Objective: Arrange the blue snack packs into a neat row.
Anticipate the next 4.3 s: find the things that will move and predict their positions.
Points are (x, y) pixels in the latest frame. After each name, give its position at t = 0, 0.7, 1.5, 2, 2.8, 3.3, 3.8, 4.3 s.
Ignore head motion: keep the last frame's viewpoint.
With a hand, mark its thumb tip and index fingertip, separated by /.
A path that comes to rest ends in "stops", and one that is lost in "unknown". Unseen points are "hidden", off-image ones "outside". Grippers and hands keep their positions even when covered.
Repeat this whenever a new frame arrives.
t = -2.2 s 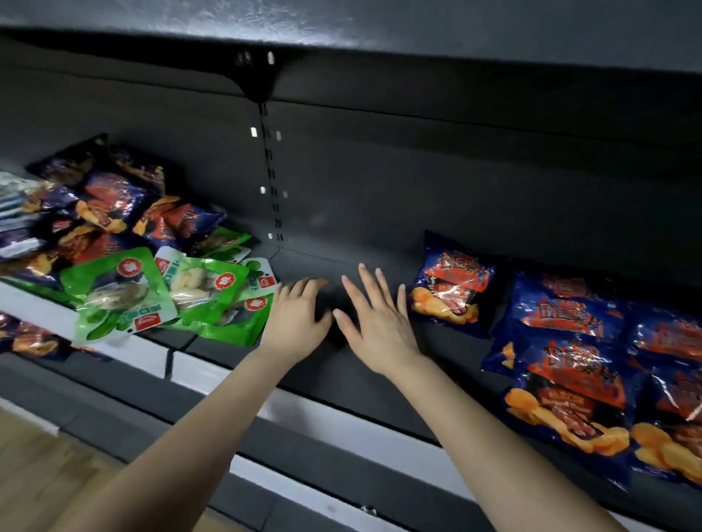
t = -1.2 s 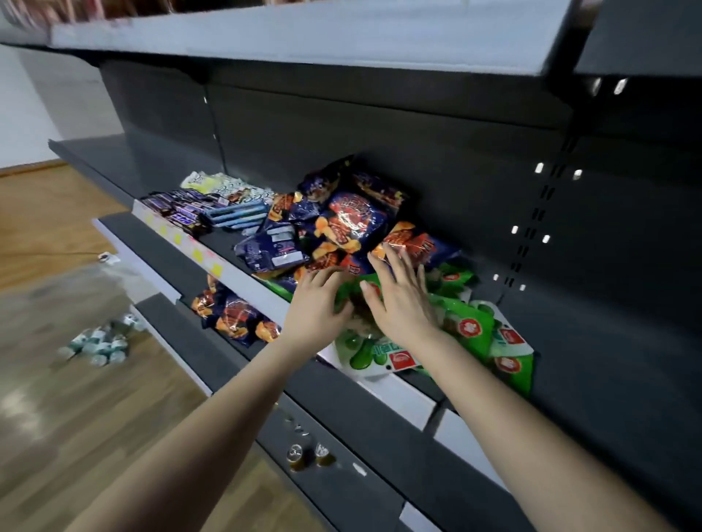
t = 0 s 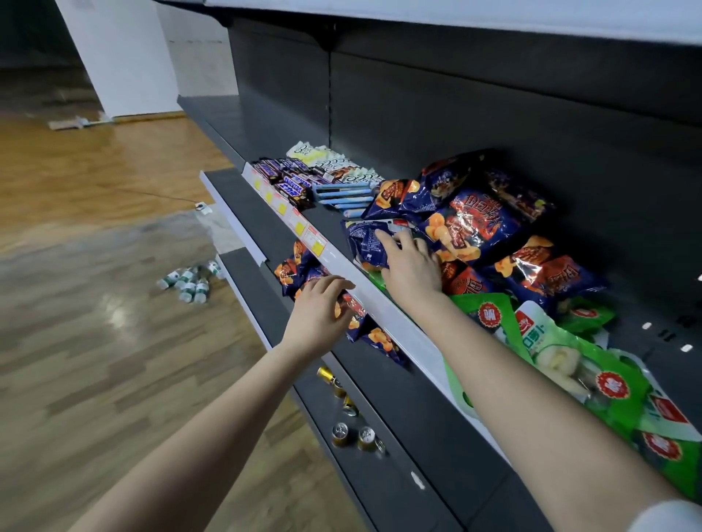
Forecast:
blue snack pack: (378, 241) (481, 225) outside outside outside outside outside outside
left hand: (345, 303)/(352, 283) (456, 271)/(462, 235) outside outside outside outside outside outside
right hand: (386, 263)/(381, 225) (527, 244)/(536, 204) outside outside outside outside outside outside

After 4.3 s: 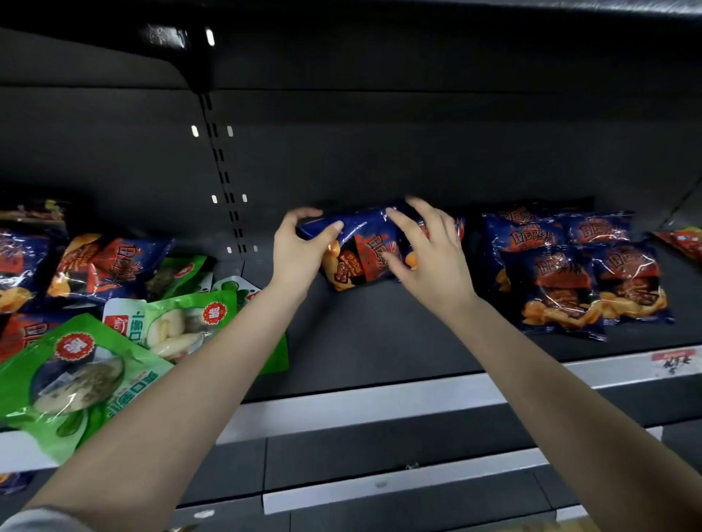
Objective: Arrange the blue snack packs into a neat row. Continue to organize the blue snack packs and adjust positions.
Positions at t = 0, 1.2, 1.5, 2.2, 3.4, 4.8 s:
blue snack pack: (362, 248) (437, 259) (447, 261) (447, 263) (413, 274) (413, 274)
left hand: (338, 221)/(322, 210) (357, 277)/(349, 263) (367, 297)/(360, 276) (366, 295)/(360, 276) (131, 301)/(113, 277) (14, 328)/(14, 300)
right hand: (388, 250)/(396, 208) (433, 290)/(426, 223) (451, 290)/(426, 238) (429, 298)/(419, 255) (153, 292)/(130, 252) (110, 298)/(110, 249)

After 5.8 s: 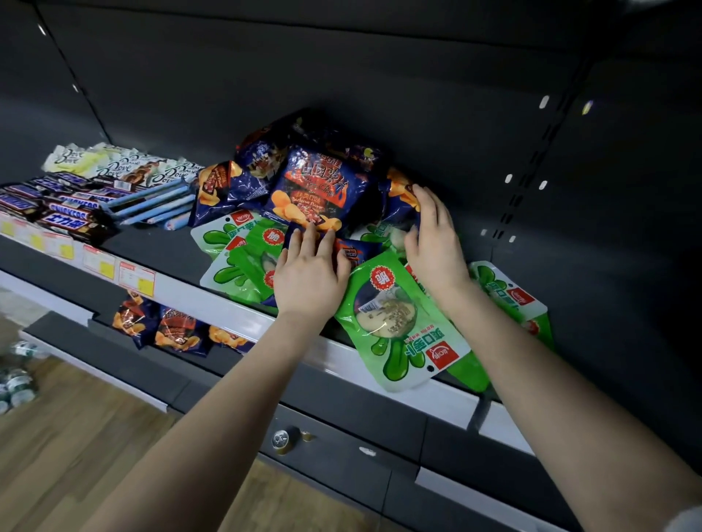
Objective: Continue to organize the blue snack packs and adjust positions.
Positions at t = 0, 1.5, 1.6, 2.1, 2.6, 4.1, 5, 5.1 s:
blue snack pack: (401, 202) (490, 281) (490, 280) (510, 278) (497, 276) outside outside outside
left hand: (338, 251)/(326, 230) (449, 273)/(431, 261) (452, 275)/(430, 268) (455, 280)/(432, 279) (452, 282)/(431, 277) (609, 318)/(593, 298) (681, 381)/(670, 355) (678, 377)/(670, 353)
right hand: (414, 226)/(419, 184) (533, 317)/(487, 280) (544, 310)/(499, 273) (552, 224)/(547, 191) (465, 302)/(504, 228) (662, 353)/outside outside outside

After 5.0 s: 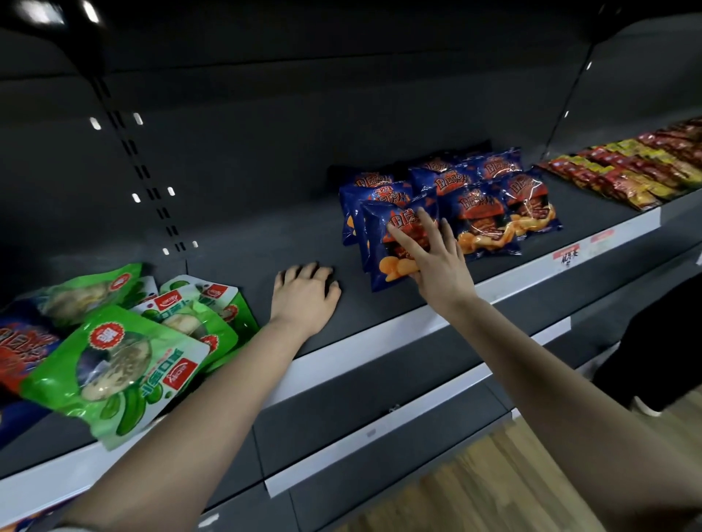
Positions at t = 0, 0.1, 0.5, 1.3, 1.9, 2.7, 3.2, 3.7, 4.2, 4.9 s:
blue snack pack: (401, 239) (402, 240) (407, 240) (408, 239) (410, 242) (418, 241) stops
blue snack pack: (16, 356) (16, 356) (16, 356) (16, 356) (16, 356) (16, 356) (16, 356) (16, 356) outside (46, 360)
green snack pouch: (115, 370) (115, 370) (115, 370) (115, 370) (115, 370) (115, 370) (115, 370) (115, 370) (115, 370) (162, 332)
left hand: (335, 281)/(330, 267) (333, 279)/(329, 265) (332, 280)/(328, 265) (331, 282)/(329, 266) (333, 281)/(328, 265) (176, 293)/(164, 288) (3, 367)/outside outside outside outside
right hand: (422, 268)/(393, 221) (430, 268)/(392, 222) (436, 273)/(396, 225) (433, 276)/(401, 229) (412, 259)/(392, 218) (207, 273)/(188, 240) (37, 321)/(2, 293) outside outside (85, 360)/outside

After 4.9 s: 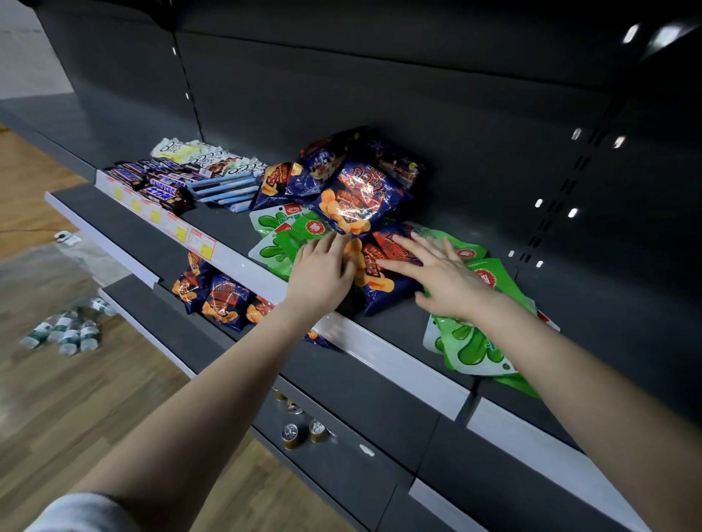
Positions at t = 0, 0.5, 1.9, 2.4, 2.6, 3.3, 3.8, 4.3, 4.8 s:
blue snack pack: (384, 267) (393, 264) (470, 236) (609, 275) (652, 303) (664, 321) (662, 318) (676, 326) (677, 326)
green snack pouch: (483, 318) (502, 324) stops
left hand: (350, 255)/(346, 232) (383, 270)/(350, 244) (434, 272)/(419, 230) (535, 304)/(532, 274) (562, 316)/(563, 286) (578, 335)/(583, 308) (576, 333)/(577, 311) (576, 332)/(574, 313) (575, 332)/(572, 314)
right hand: (419, 291)/(377, 257) (424, 279)/(422, 226) (464, 284)/(508, 213) (606, 328)/(693, 266) (643, 356)/outside (689, 378)/outside (696, 388)/outside (631, 349)/(627, 311) (666, 366)/(644, 314)

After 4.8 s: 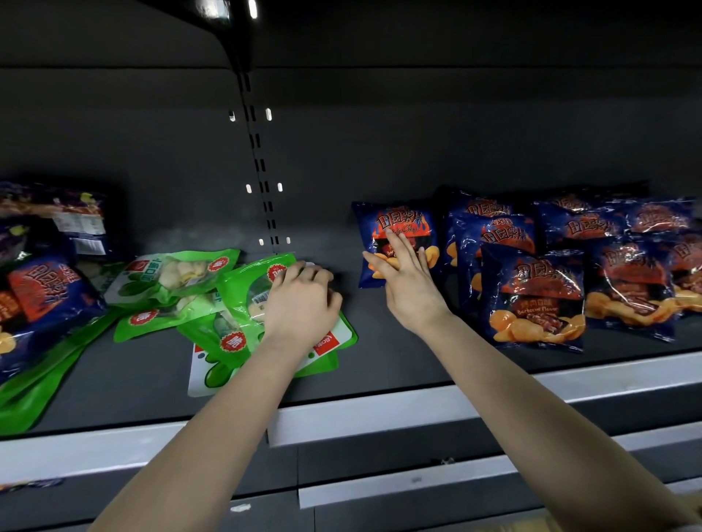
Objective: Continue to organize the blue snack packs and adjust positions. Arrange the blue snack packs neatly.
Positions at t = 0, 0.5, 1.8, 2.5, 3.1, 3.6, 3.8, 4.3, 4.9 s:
blue snack pack: (397, 241) (396, 242) (392, 228) (316, 286) stops
blue snack pack: (33, 304) (33, 304) (33, 304) (33, 304) (33, 304) (33, 304) (22, 322) (41, 313) (82, 294)
green snack pouch: (283, 308) (283, 308) (285, 311) (233, 324) (119, 364) (105, 374) stops
left hand: (330, 289)/(326, 273) (330, 289)/(326, 276) (329, 280)/(320, 267) (199, 312)/(183, 294) (80, 369)/(75, 348) (7, 408)/(11, 383) outside outside outside
right hand: (396, 278)/(367, 247) (387, 282)/(384, 254) (361, 262)/(360, 238) (225, 301)/(238, 278) (121, 332)/(142, 307) (21, 342)/(30, 273) (8, 377)/outside (46, 358)/outside (101, 326)/(52, 302)

